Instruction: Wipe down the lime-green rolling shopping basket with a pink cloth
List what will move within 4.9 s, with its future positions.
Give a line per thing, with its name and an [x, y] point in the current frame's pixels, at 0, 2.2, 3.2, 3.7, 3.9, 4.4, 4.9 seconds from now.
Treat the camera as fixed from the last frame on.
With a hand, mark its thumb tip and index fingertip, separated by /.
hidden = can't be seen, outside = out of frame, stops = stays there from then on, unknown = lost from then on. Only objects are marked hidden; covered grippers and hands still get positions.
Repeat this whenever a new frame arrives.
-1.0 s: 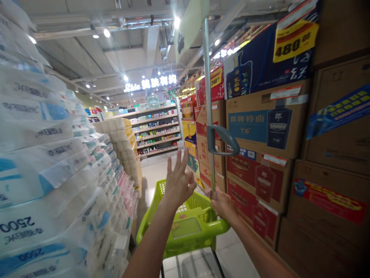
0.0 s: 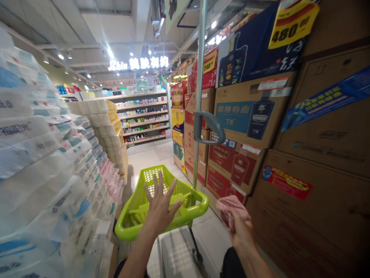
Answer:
lime-green rolling shopping basket: [164, 198] [167, 191] [169, 188] [169, 187] [168, 186] [169, 189] [161, 192]
pink cloth: [231, 210] hidden [198, 194] [197, 204] [200, 202] [205, 197] [209, 189]
left hand: [178, 201]/[177, 182] [173, 205]/[170, 199] [167, 208]/[165, 196] [167, 206]/[165, 195] [172, 203]/[168, 194] [172, 209]/[162, 191] [169, 218]/[159, 202]

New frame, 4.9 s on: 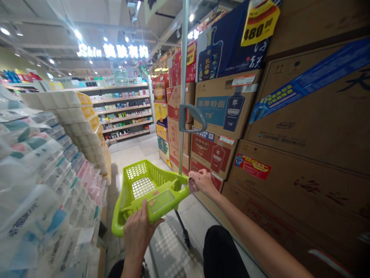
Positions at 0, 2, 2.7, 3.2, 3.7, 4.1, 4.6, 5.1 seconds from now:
lime-green rolling shopping basket: [147, 193] [152, 195] [144, 205] [144, 207] [146, 201] [145, 201] [142, 201] [140, 202]
pink cloth: [193, 183] [192, 189] [176, 190] [181, 202] [174, 210] [189, 198] [185, 195] [186, 188]
left hand: [157, 218]/[145, 203] [177, 231]/[172, 219] [185, 230]/[175, 235] [190, 225]/[182, 229] [175, 220]/[165, 210] [174, 217]/[168, 212] [169, 221]/[163, 220] [168, 227]/[161, 228]
right hand: [192, 180]/[186, 181] [195, 188]/[197, 179] [174, 190]/[178, 193] [174, 199]/[179, 200] [169, 213]/[180, 217] [185, 204]/[183, 197] [189, 191]/[188, 184] unknown

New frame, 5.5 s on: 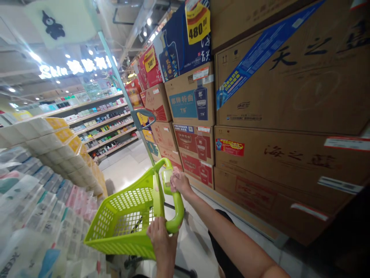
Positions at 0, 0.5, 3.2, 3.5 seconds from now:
lime-green rolling shopping basket: [135, 216] [136, 223] [142, 224] [143, 221]
pink cloth: [175, 181] [186, 181] [190, 178] [176, 192]
left hand: [171, 223]/[167, 224] [172, 222]/[159, 212] [162, 224]/[160, 228] [163, 216]/[162, 219]
right hand: [171, 178]/[169, 175] [186, 183]/[182, 178] [187, 182]/[186, 187] [180, 202]/[171, 193]

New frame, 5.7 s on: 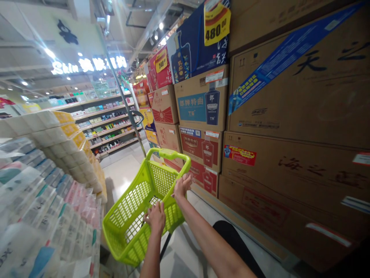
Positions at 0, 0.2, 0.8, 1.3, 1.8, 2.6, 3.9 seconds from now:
lime-green rolling shopping basket: [146, 205] [145, 206] [146, 204] [151, 202] [154, 198] [157, 197] [158, 204]
pink cloth: [184, 182] [179, 180] [173, 184] [163, 203] [169, 197] [163, 220] [180, 187]
left hand: [161, 203]/[162, 205] [161, 205]/[162, 207] [149, 218]/[152, 220] [152, 220]/[156, 221] [146, 236]/[150, 227] [139, 233]/[145, 225] [149, 228]/[153, 228]
right hand: [178, 178]/[183, 172] [177, 186]/[177, 174] [168, 193]/[162, 188] [165, 197]/[160, 193] [165, 205]/[160, 203] [163, 228]/[156, 225] [176, 196]/[172, 193]

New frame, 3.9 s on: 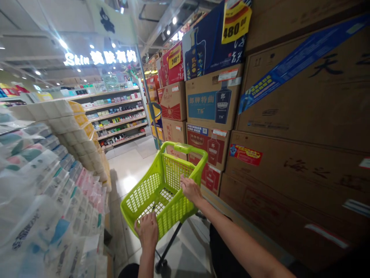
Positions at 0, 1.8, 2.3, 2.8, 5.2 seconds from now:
pink cloth: [184, 181] hidden [192, 195] hidden [176, 207]
left hand: [153, 215]/[156, 216] [164, 206]/[166, 205] [174, 201]/[175, 196] [172, 205]/[172, 198] [163, 205]/[165, 205]

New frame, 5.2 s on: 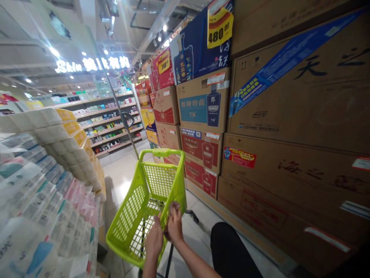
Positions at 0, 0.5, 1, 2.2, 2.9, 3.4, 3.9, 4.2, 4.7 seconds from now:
lime-green rolling shopping basket: [150, 207] [150, 203] [149, 205] [143, 204] [145, 204] [146, 202] [147, 205] [148, 204] [148, 201]
pink cloth: [172, 215] [171, 214] [159, 221] [169, 202] [171, 206] [172, 208] [171, 212] [170, 214] [178, 215]
left hand: [157, 215]/[160, 214] [150, 223]/[153, 225] [145, 238]/[150, 234] [158, 235]/[167, 235] [152, 246]/[154, 238] [159, 240]/[160, 233] [163, 238]/[165, 241] [155, 240]/[155, 246] [157, 238]/[158, 245]
right hand: [170, 215]/[171, 204] [171, 215]/[170, 206] [162, 230]/[157, 216] [167, 205]/[165, 204] unknown

